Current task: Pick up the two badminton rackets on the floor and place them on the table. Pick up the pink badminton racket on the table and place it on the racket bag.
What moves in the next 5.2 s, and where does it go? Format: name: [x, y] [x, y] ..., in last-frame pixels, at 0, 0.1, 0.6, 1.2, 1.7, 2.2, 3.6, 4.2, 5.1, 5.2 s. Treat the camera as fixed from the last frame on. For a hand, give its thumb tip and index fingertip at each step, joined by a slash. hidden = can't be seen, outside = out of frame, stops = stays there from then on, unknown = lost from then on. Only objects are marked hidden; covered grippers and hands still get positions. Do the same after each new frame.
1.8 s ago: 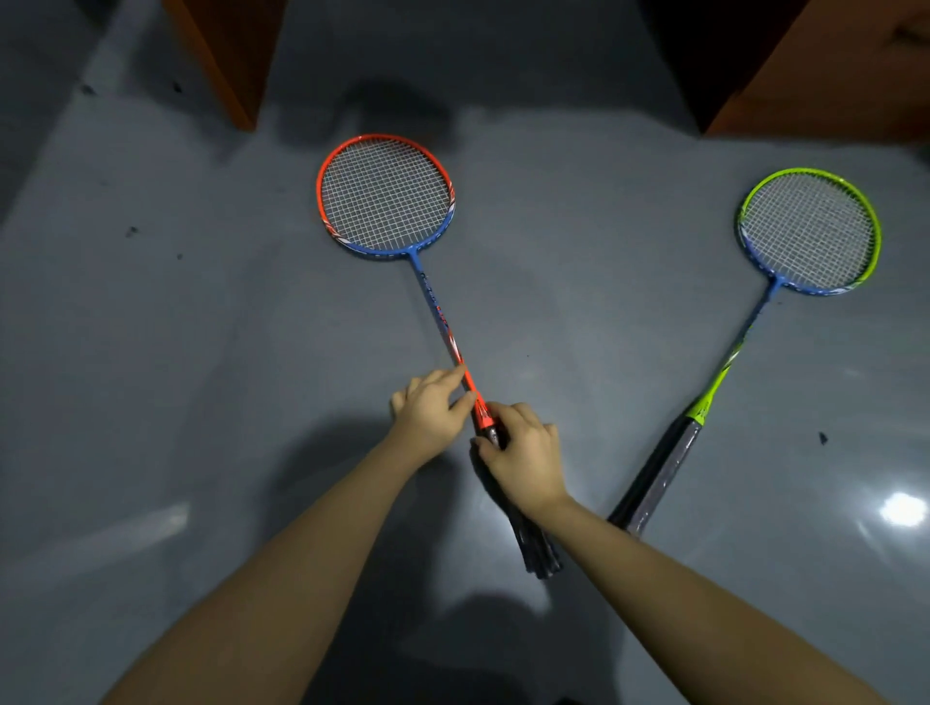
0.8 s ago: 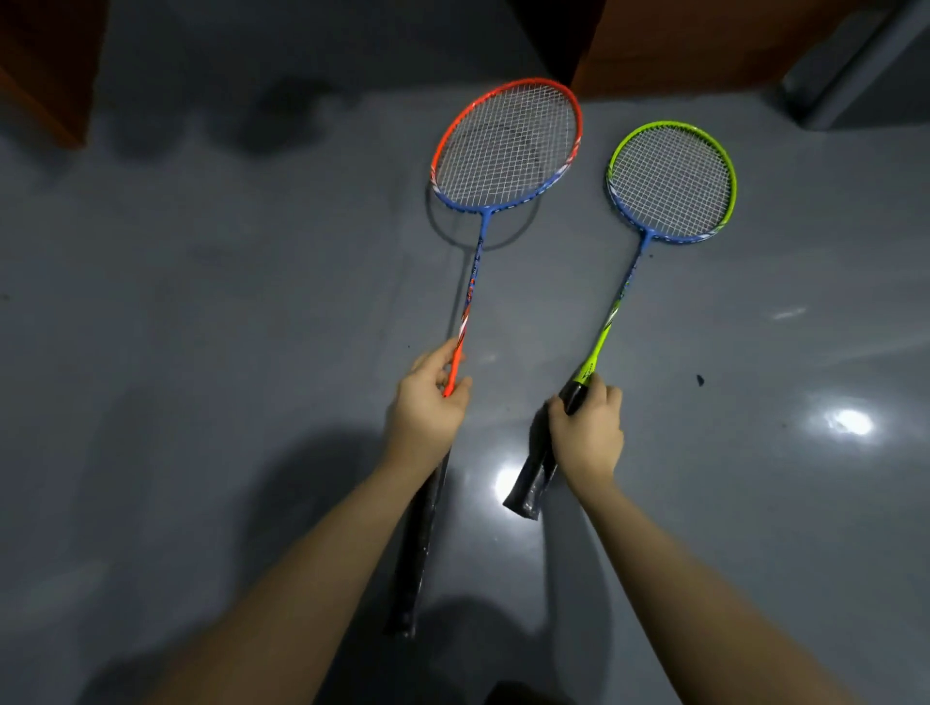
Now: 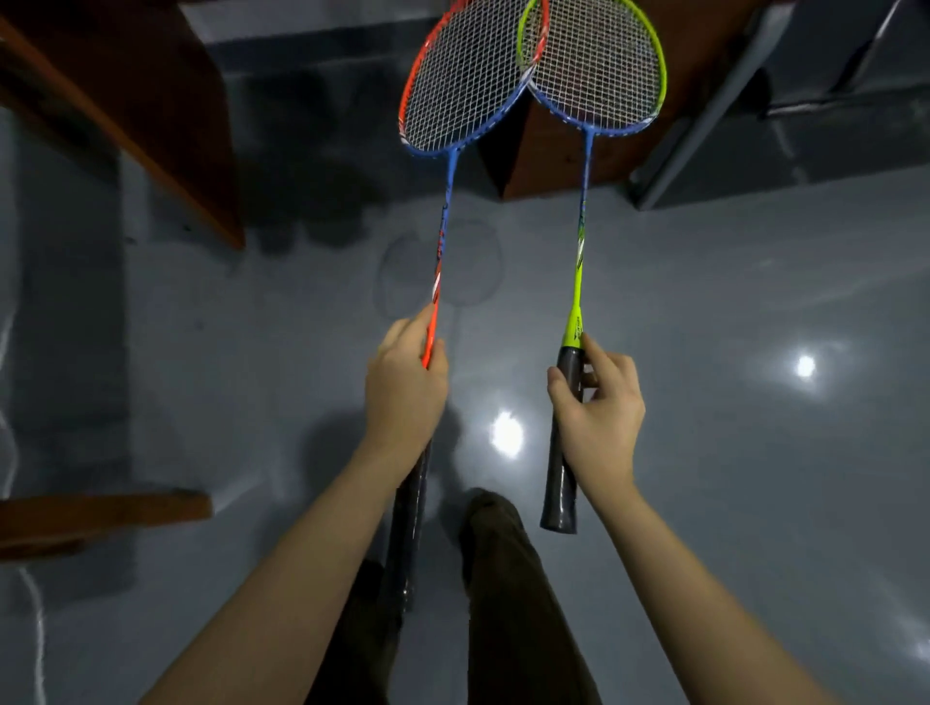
orange and blue badminton racket: [440, 262] [445, 201] outside outside outside outside outside stops
green and blue badminton racket: [581, 240] [631, 169] outside outside outside outside outside stops
left hand: [434, 343]/[430, 301] [440, 312]/[433, 258] outside outside outside outside outside outside outside outside
right hand: [552, 372]/[570, 334] [592, 354]/[623, 299] outside outside outside outside outside outside outside outside

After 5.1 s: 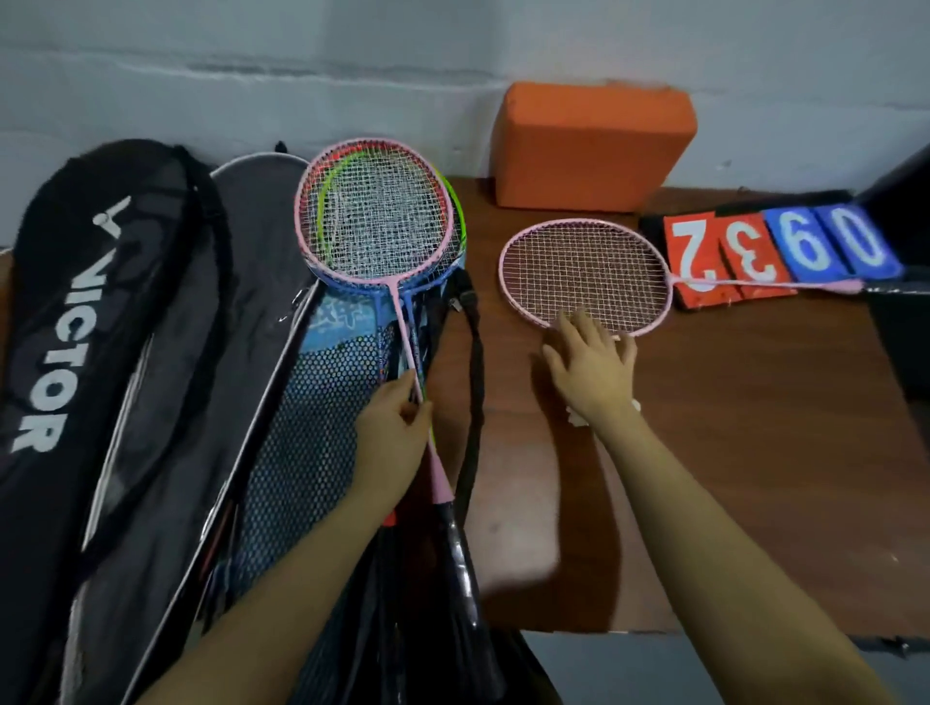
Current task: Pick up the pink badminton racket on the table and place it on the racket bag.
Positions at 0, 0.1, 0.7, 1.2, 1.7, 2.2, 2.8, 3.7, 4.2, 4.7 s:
pink badminton racket: [748, 283] [749, 283] [702, 296] [703, 301] [721, 375] [701, 433] [542, 429] [439, 374] [432, 392] [432, 392]
left hand: [428, 401]/[414, 365] [427, 402]/[415, 366] [481, 397]/[472, 365] [540, 377]/[487, 351] [541, 336]/[494, 297] [518, 325]/[484, 286] [417, 333]/[388, 283] [361, 293]/[356, 253] [392, 354]/[391, 312] outside
right hand: [549, 345]/[561, 313] [539, 353]/[551, 331] [546, 367]/[543, 351] [613, 333]/[629, 296] [624, 350]/[632, 309] [639, 390]/[633, 363] [506, 389]/[492, 343] [394, 330]/[404, 285] [461, 394]/[469, 357] outside

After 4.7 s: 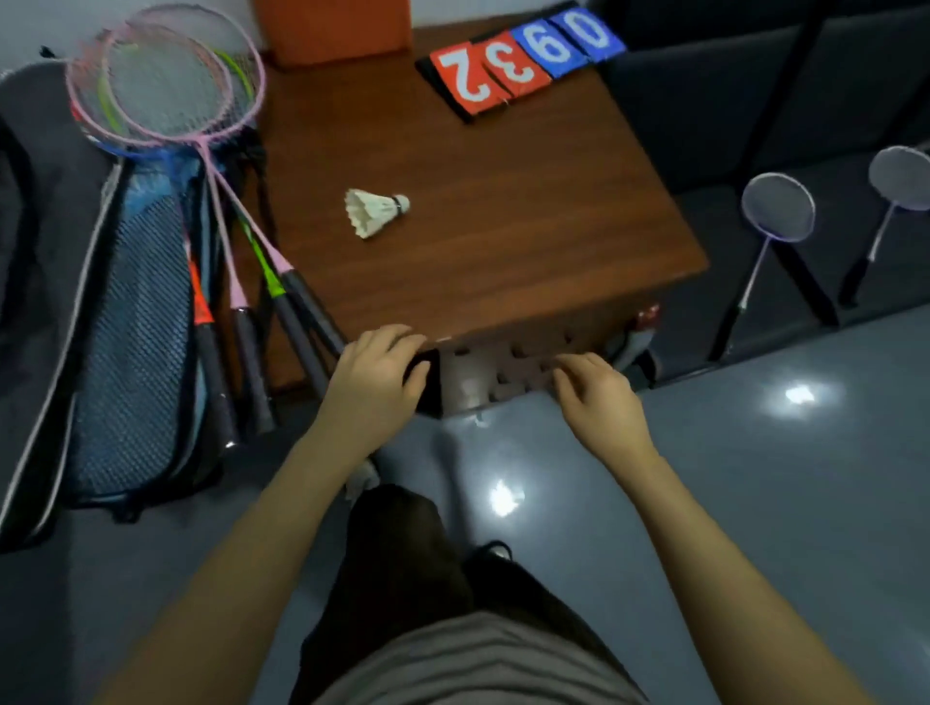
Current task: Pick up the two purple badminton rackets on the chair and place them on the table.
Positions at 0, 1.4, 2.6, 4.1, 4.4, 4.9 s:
purple and white badminton racket: [759, 262] [759, 262] [858, 191] outside outside [785, 32]
purple and white badminton racket: [883, 228] [883, 228] [883, 228] outside outside [864, 51]
left hand: [418, 366]/[417, 341] [746, 292]/[732, 288] [841, 238]/[839, 219] [877, 164]/[887, 127] [869, 156]/[890, 104] [714, 254]/[721, 189]
right hand: [560, 368]/[555, 355] [786, 291]/[781, 291] [865, 212]/[870, 200] outside outside [790, 215]/[811, 166]

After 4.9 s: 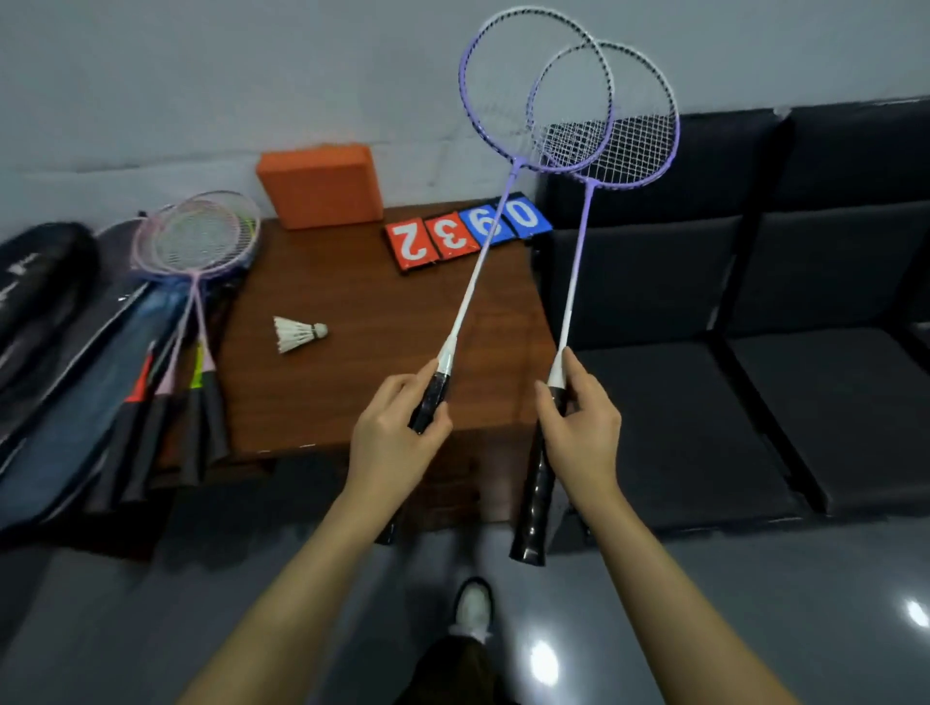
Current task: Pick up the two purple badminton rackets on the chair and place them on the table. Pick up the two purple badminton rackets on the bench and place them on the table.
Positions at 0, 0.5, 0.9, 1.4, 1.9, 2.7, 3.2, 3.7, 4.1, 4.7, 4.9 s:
purple and white badminton racket: [482, 254] [122, 243] [52, 279] [156, 298] [165, 298] [115, 317] stops
purple and white badminton racket: [575, 269] [259, 254] [189, 294] [224, 307] [250, 314] stops
left hand: [442, 409]/[439, 357] [121, 401]/[104, 357] [66, 372]/[54, 341] [187, 381]/[173, 351] [193, 382]/[190, 352] outside outside outside outside outside outside
right hand: [539, 386]/[565, 348] [228, 377]/[245, 337] [171, 371]/[183, 341] [206, 363]/[219, 341] [246, 374]/[256, 355] outside outside outside outside outside outside

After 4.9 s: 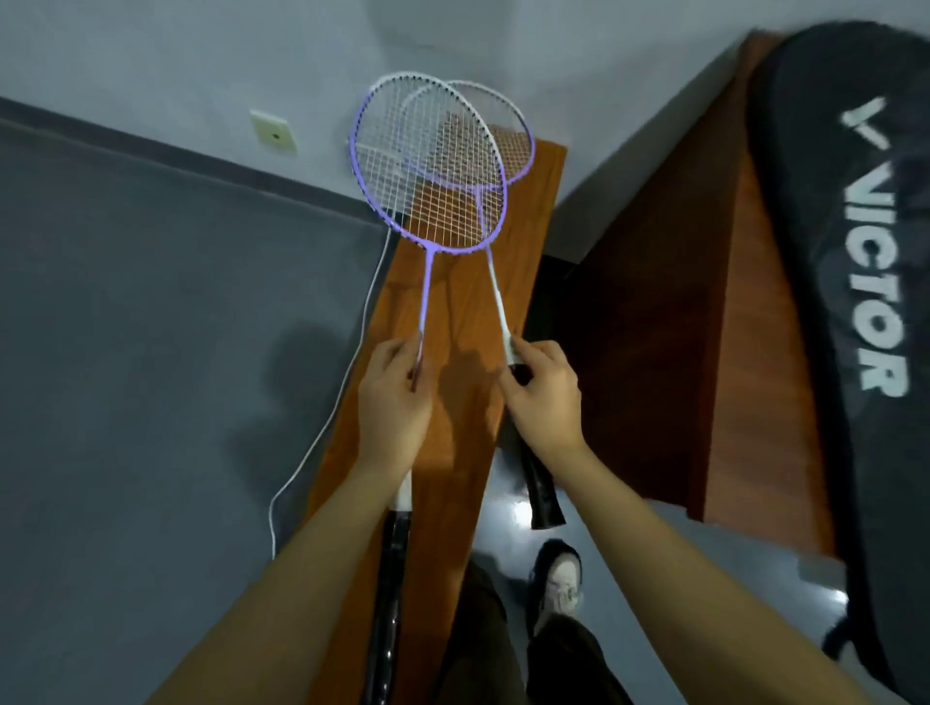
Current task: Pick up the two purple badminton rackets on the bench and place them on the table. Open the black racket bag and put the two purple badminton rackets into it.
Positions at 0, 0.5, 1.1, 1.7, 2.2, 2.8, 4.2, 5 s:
purple and white badminton racket: [421, 342] [844, 342] outside outside outside outside stops
purple and white badminton racket: [491, 269] [883, 200] outside outside outside outside outside outside
black Victor racket bag: [872, 349] [872, 349] [872, 349] [872, 349] [872, 349] [872, 349] [887, 383] outside
left hand: [424, 360]/[419, 329] [819, 399]/[830, 334] outside outside outside outside outside outside
right hand: [502, 361]/[511, 333] [919, 454]/outside outside outside outside outside outside outside

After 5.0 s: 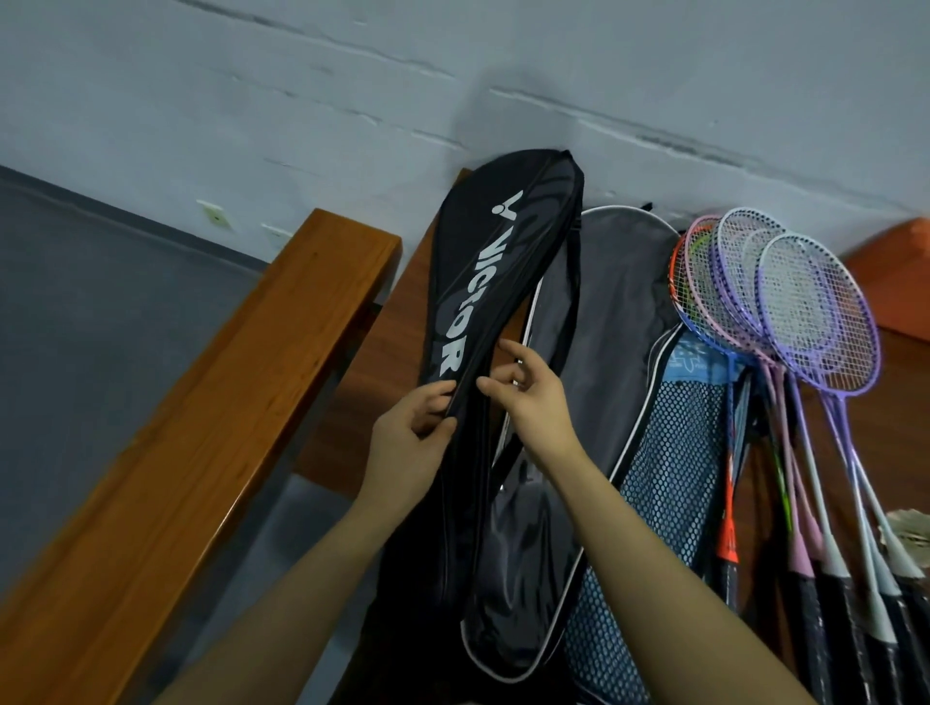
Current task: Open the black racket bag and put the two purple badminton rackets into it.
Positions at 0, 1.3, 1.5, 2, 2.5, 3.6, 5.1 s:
purple and white badminton racket: [857, 494] [857, 494] [857, 494] [857, 494] [857, 484] [878, 478] [872, 607]
purple and white badminton racket: [852, 468] [852, 468] [852, 468] [852, 468] [852, 468] [871, 466] [857, 592]
black Victor racket bag: [465, 385] [538, 370] [586, 382] [702, 434] [717, 444] [705, 430] [719, 444]
left hand: [452, 417]/[459, 382] [518, 339]/[526, 292] [571, 328]/[578, 286] [721, 393]/[717, 359] [745, 418]/[745, 390] [734, 403]/[734, 375] [771, 389]/[765, 362]
right hand: [479, 377]/[497, 338] [564, 359]/[574, 316] [631, 373]/[643, 332] [775, 442]/[781, 407] [850, 488]/[853, 477] [881, 453]/[873, 444] [836, 570]/[835, 578]

